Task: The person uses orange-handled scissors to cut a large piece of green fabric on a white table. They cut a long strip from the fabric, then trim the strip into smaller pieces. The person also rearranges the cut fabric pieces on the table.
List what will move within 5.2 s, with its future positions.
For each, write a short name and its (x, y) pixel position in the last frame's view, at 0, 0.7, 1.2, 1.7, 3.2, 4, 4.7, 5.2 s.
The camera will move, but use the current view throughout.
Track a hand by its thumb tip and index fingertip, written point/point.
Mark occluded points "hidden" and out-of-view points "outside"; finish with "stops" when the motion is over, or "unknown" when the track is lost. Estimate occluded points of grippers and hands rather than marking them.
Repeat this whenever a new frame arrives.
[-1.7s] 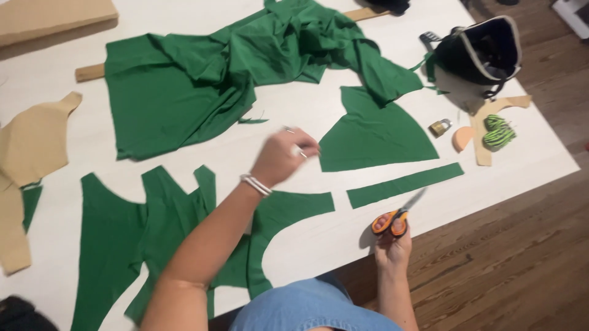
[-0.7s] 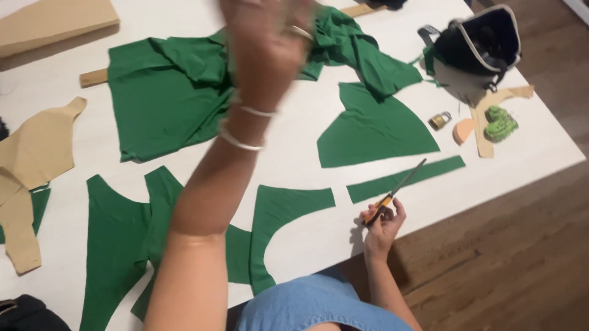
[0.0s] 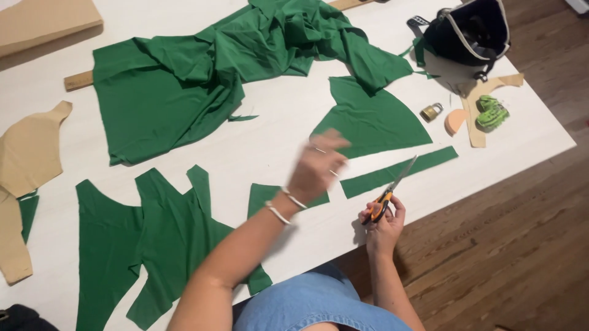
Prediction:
orange-handled scissors: (386, 196) (384, 197) (390, 196) (397, 200) (409, 239) (357, 215) (366, 215) (343, 220)
left hand: (349, 161)/(343, 164) (259, 172)/(257, 175) (295, 173)/(293, 176) (344, 187)/(338, 180) (344, 186)/(350, 185) (308, 177)/(323, 187) (274, 175)/(291, 180) (300, 180)/(315, 183)
right hand: (375, 202)/(389, 196) (374, 202)/(387, 199) (381, 196)/(392, 193) (388, 200)/(396, 191) (416, 254)/(407, 241) (361, 225)/(352, 215) (371, 215)/(362, 215) (357, 227)/(338, 219)

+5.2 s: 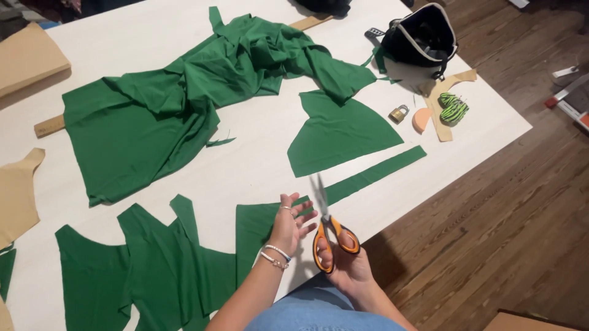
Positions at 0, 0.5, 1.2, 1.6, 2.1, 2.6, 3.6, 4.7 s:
orange-handled scissors: (329, 228) (360, 215) (358, 238) (353, 236) (344, 233) (345, 235) (381, 245) (349, 243)
left hand: (282, 195)/(298, 195) (270, 193)/(285, 192) (293, 198)/(299, 190) (310, 204)/(322, 197) (313, 213)/(319, 202) (317, 213)/(321, 202) (319, 217)/(320, 204) (308, 218)/(309, 205)
right hand: (343, 233)/(324, 228) (365, 228)/(356, 215) (371, 240)/(353, 247) (359, 244)/(354, 233) (346, 248)/(344, 231) (347, 251)/(345, 234) (383, 257)/(382, 241) (354, 252)/(352, 237)

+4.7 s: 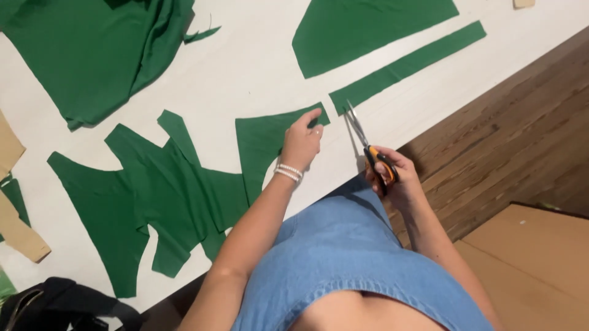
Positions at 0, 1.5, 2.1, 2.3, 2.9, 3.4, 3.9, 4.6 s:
orange-handled scissors: (370, 153) (368, 148) (367, 147) (365, 146) (365, 145) (366, 143) (363, 138) (364, 134)
left hand: (320, 126)/(322, 109) (336, 136)/(341, 113) (335, 132)/(340, 111) (334, 129)/(336, 107) (338, 115)/(338, 117) stops
right hand: (376, 162)/(373, 145) (371, 168)/(369, 145) (369, 166)/(367, 143) (368, 167)/(367, 143) (368, 166)/(366, 143) (369, 164)/(367, 142) (368, 157)/(364, 136) (370, 150)/(365, 133)

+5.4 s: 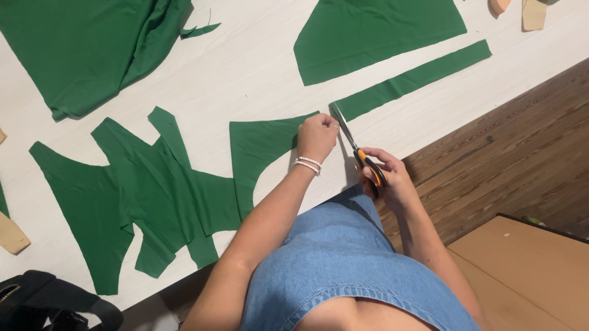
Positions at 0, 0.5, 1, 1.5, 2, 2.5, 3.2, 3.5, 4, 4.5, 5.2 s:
orange-handled scissors: (359, 153) (358, 156) (356, 153) (354, 151) (353, 150) (353, 148) (354, 150) (535, 122) outside (575, 63) (555, 38)
left hand: (333, 124)/(337, 126) (332, 125)/(335, 127) (332, 126)/(336, 128) (332, 125)/(336, 128) (329, 116)/(331, 120) (331, 118)/(333, 122) (322, 117)/(326, 118) (319, 80)/(321, 85) (537, 6)/(534, 0) (330, 108)/(329, 96) (303, 140)/(295, 122)
right hand: (363, 171)/(360, 151) (360, 174)/(359, 154) (357, 172)/(357, 151) (356, 171)/(355, 149) (354, 169)/(355, 148) (352, 165)/(353, 145) (357, 169)/(358, 146) (529, 139)/(522, 129) outside (569, 85)/(583, 69) (364, 151)/(355, 116)

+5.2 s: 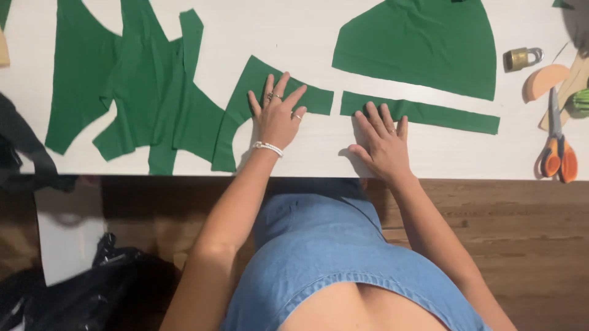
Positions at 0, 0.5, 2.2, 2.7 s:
curved green fabric piece: (256, 92) (256, 92) (256, 92) (250, 49)
left hand: (303, 109)/(305, 89) (305, 111)/(307, 90) (208, 82)/(203, 61) (273, 59)/(267, 40)
right hand: (349, 147)/(359, 113) (345, 144)/(361, 111) outside (548, 167)/(545, 158)

